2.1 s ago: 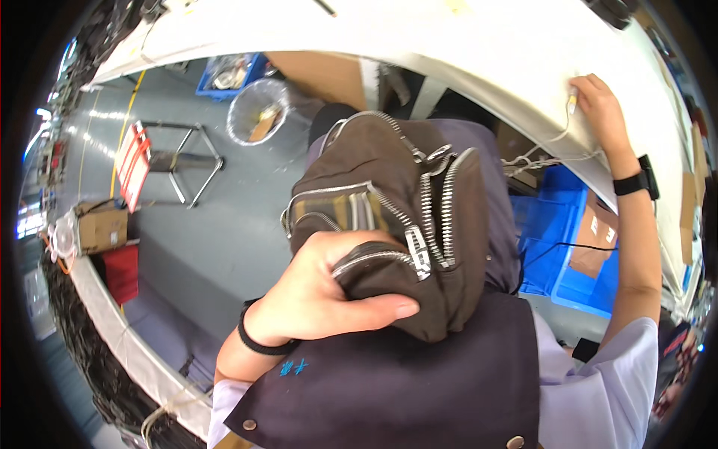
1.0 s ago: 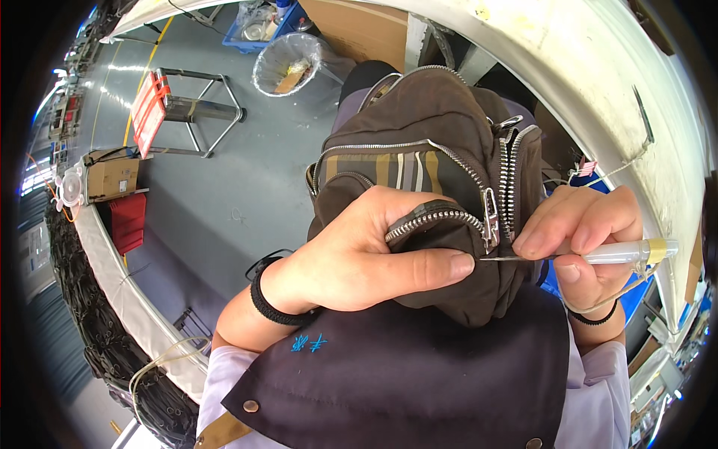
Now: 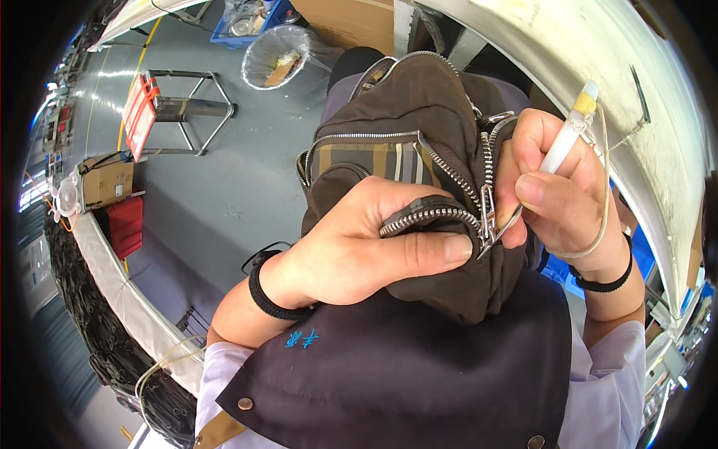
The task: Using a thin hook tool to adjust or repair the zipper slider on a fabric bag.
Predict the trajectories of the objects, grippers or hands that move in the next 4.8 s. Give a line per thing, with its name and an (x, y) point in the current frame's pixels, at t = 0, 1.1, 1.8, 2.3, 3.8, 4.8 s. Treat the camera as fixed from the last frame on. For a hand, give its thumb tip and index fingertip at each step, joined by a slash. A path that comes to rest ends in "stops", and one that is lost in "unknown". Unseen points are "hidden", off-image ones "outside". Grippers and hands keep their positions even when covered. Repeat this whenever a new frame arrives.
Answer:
dark brown zippered fabric bag: (413, 185) (425, 196) (425, 193) (425, 194) (428, 205) (427, 198)
thin hook tool with white handle: (558, 152) (560, 183) (586, 206) (598, 229) (570, 195) (629, 235)
left hand: (465, 254)/(476, 245) (466, 279)/(476, 265) (465, 268)/(471, 264) (466, 273)/(466, 272) (471, 281)/(472, 278) (470, 235)/(442, 268)
right hand: (518, 176)/(531, 166) (525, 209)/(533, 198) (553, 208)/(556, 196) (554, 246)/(573, 211) (525, 218)/(542, 207) (626, 237)/(581, 181)

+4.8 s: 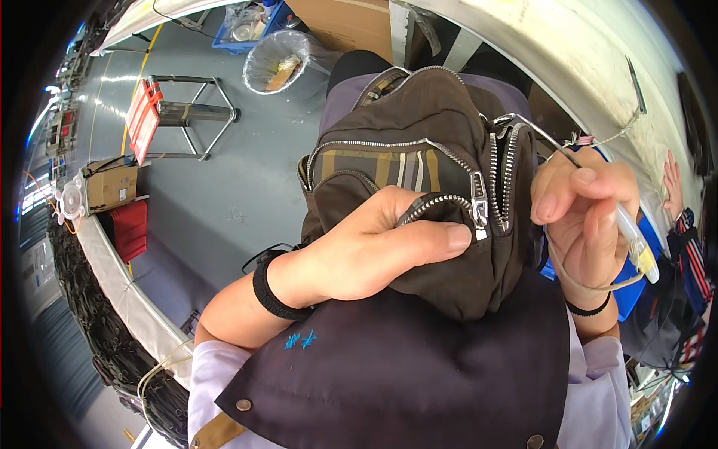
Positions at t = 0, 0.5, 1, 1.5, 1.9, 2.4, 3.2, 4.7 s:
dark brown zippered fabric bag: (417, 191) (406, 182) (402, 182) (456, 205) (458, 204) (403, 141) (395, 142) (410, 106)
thin hook tool with white handle: (623, 219) (544, 188) (591, 149) (602, 131) (597, 128) (528, 104) (560, 119) (608, 52)
left hand: (460, 226)/(434, 259) (464, 215)/(451, 241) (342, 159)/(334, 163) (381, 108)/(323, 146) (396, 102)/(332, 147) (309, 100)/(314, 98) (296, 191)/(294, 162) (315, 99)/(323, 86)
right hand: (619, 220)/(570, 167) (500, 201)/(475, 129) (555, 123)/(548, 104) (576, 101)/(568, 94) (571, 100)/(560, 95) (494, 91)/(494, 80) (516, 98)/(512, 70) (621, 55)/(612, 28)

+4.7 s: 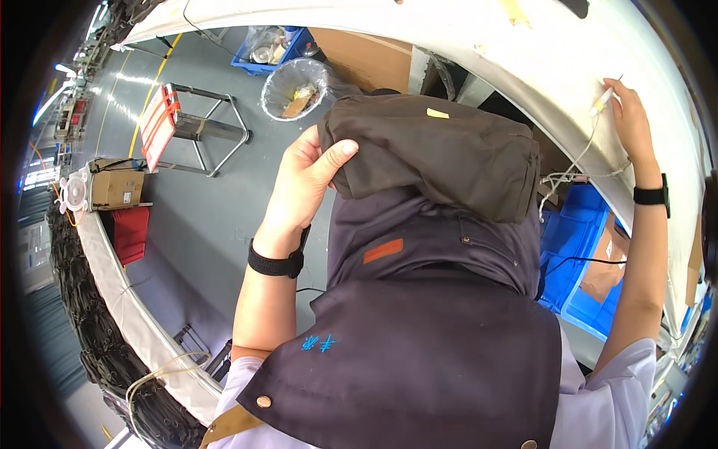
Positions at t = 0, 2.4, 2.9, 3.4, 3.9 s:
dark brown zippered fabric bag: (432, 155) (419, 146) (401, 142) (415, 164) (637, 120)
left hand: (350, 141)/(355, 128) (363, 165)/(366, 140) (390, 138)/(400, 101) (393, 141)/(401, 130) (647, 155)/(644, 107)
right hand: (617, 100)/(610, 75) (410, 187)/(410, 176) (429, 182)/(429, 173) (500, 214)/(487, 187) (639, 249)/(647, 196)

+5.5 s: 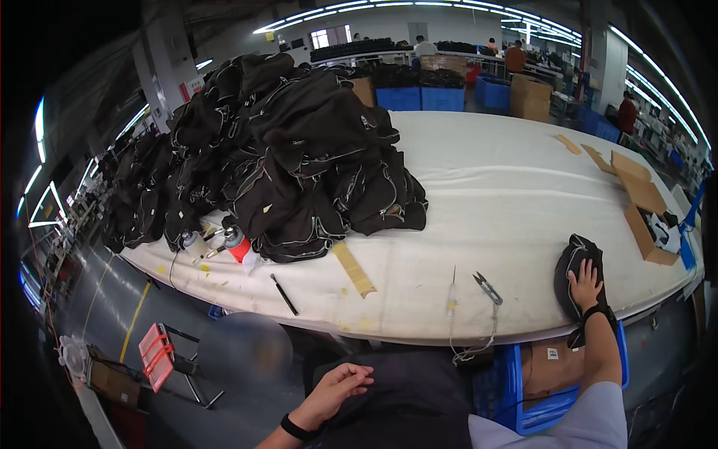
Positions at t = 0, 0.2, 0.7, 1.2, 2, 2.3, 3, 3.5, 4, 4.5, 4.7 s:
dark brown zippered fabric bag: (320, 123) (320, 123) (320, 123) (320, 123) (306, 133) (288, 196) (303, 389) (328, 403) (328, 417) (316, 427) (337, 419)
left hand: (359, 374)/(363, 374) (355, 379)/(359, 379) (364, 378)/(369, 377) (346, 381)/(351, 381) (323, 392)/(327, 389) (282, 365)/(281, 345) (272, 404)/(280, 382) (330, 434)/(318, 415) (320, 424)/(319, 411) (313, 412)/(321, 409) (333, 410)/(339, 408)

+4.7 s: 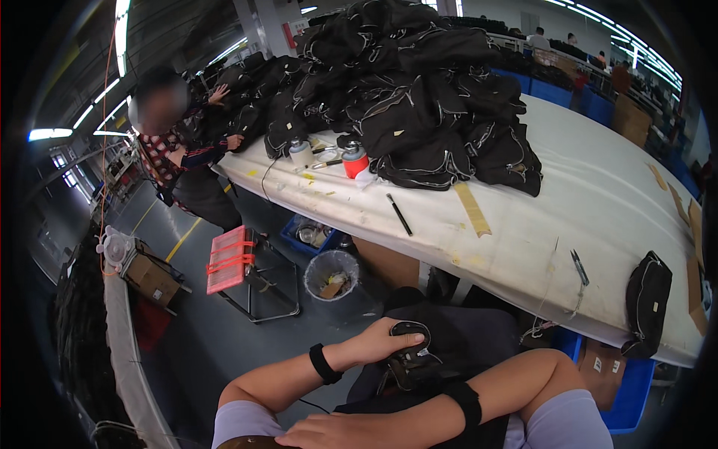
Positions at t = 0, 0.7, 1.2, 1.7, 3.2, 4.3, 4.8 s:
dark brown zippered fabric bag: (421, 350) (422, 346) (422, 340) (426, 342) (419, 342) (421, 329) (427, 330)
left hand: (423, 337)/(423, 340) (417, 335)/(417, 340) (411, 329)/(416, 338) (418, 371)/(412, 354) (402, 346)/(398, 343) (357, 270)/(358, 273) (404, 357)/(394, 345)
right hand: outside/(283, 442) outside (433, 360)/(435, 347) (436, 358)/(433, 356) (427, 348)/(424, 348) (436, 335)/(434, 335) (461, 322)/(455, 319)

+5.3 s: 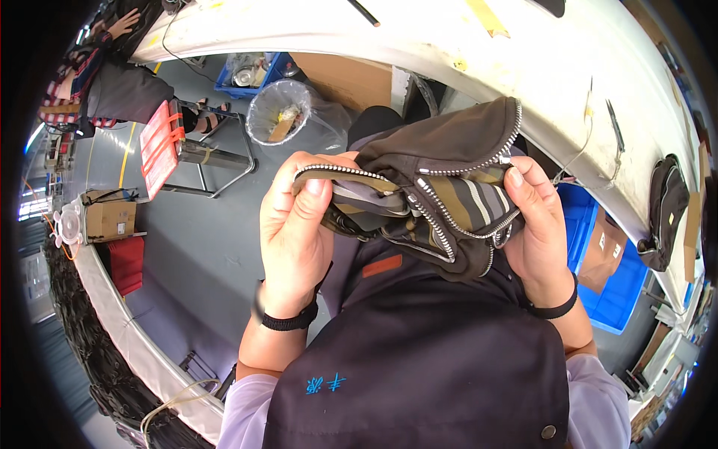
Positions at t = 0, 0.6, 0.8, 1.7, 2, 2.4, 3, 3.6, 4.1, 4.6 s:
dark brown zippered fabric bag: (426, 191) (443, 178) (442, 180) (437, 188) (409, 153) (427, 177) (481, 229) (488, 252) (477, 251) (476, 239)
left hand: (313, 175)/(337, 172) (393, 161)/(404, 155) (438, 173)/(431, 144) (367, 161)/(364, 137) (375, 161)/(387, 136) (411, 194)/(412, 172) (446, 223)/(431, 229) (465, 270)/(465, 243) (449, 268)/(448, 256) (448, 247)/(446, 241)
right hand: (513, 173)/(498, 162) (452, 229)/(500, 138) (449, 173)/(455, 138) (501, 199)/(506, 180) (448, 224)/(475, 164) (442, 183)/(433, 162) (475, 245)/(461, 225) (511, 230)/(489, 244) (475, 248)/(471, 261) (472, 232)/(471, 248)

